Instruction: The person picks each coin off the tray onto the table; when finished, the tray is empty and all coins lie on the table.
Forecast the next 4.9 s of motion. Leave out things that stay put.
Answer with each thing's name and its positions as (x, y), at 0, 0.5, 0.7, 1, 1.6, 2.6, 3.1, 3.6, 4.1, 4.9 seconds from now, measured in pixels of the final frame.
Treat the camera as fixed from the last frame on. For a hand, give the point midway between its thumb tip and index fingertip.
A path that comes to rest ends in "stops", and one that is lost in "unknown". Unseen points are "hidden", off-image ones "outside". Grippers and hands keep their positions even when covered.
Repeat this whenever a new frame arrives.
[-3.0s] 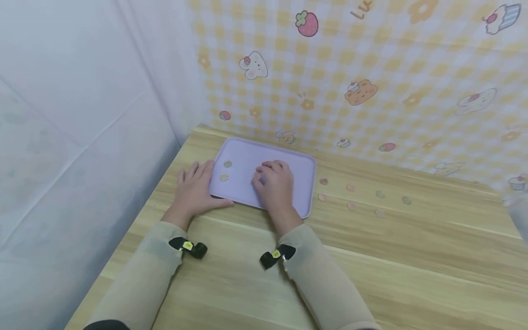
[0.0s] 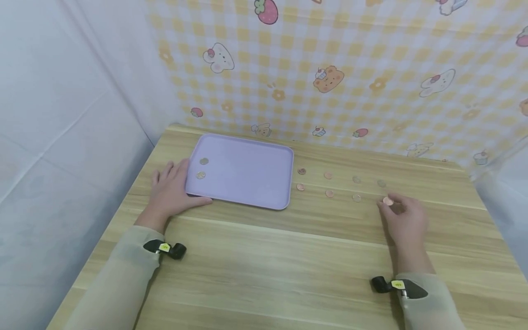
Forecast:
right hand: (384, 200) (381, 202) (380, 202) (379, 203) (376, 201) (363, 189) (311, 185) (267, 186) (242, 183) (198, 187)

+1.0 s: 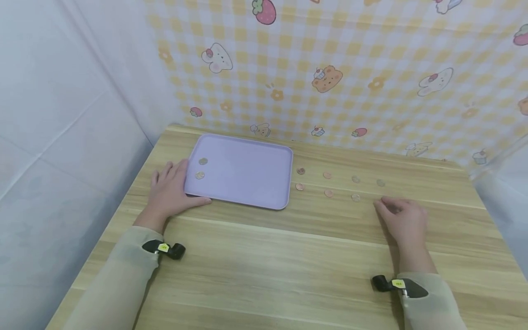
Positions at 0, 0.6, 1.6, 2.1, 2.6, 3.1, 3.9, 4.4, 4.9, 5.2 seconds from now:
right hand: (379, 202) (376, 201) (362, 189) (311, 184) (266, 186) (241, 183) (197, 187) (187, 185) (193, 185) (200, 184)

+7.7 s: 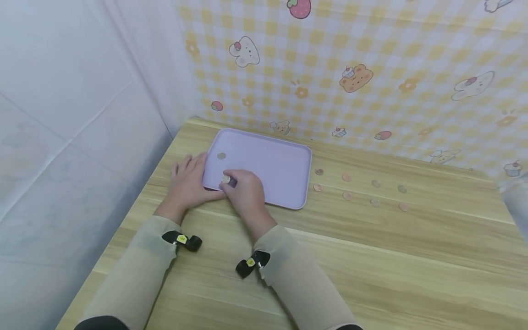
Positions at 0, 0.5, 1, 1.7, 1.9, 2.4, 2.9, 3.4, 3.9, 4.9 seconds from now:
pale gold coin: (226, 179) (233, 180) (253, 178) (301, 179) (321, 178) (364, 182) (402, 189) (427, 194) (427, 194) hidden
right hand: (218, 178) (226, 179) (247, 176) (296, 176) (318, 176) (362, 181) (398, 187) (424, 190) stops

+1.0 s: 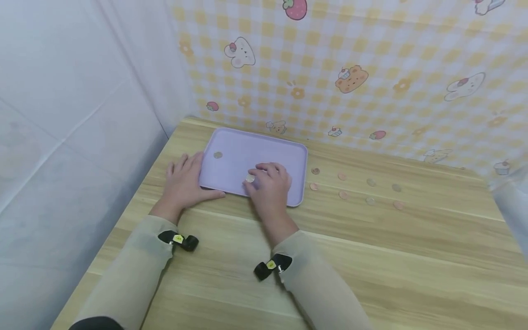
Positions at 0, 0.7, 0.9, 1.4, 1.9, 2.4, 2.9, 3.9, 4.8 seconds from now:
pale gold coin: (250, 179) (298, 180) (318, 179) (360, 183) (397, 190) (421, 194) (422, 193) hidden hidden
right hand: (244, 177) (293, 176) (315, 176) (357, 180) (392, 186) (418, 189) (418, 190) (416, 190) (421, 188)

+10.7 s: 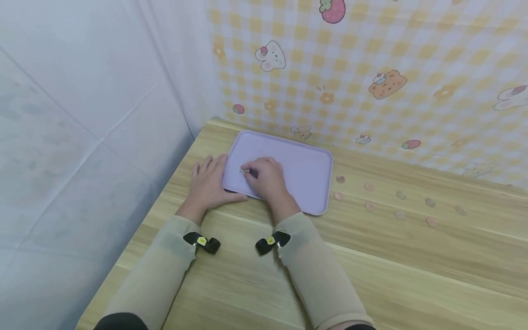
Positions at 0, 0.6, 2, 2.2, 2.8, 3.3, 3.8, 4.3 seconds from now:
silver coin: (245, 171) (250, 167) (260, 175) (275, 177) (323, 183) (369, 200) (427, 215) (472, 229)
right hand: (240, 170) (244, 167) (255, 176) (268, 179) (318, 184) (363, 201) (423, 214) (468, 226)

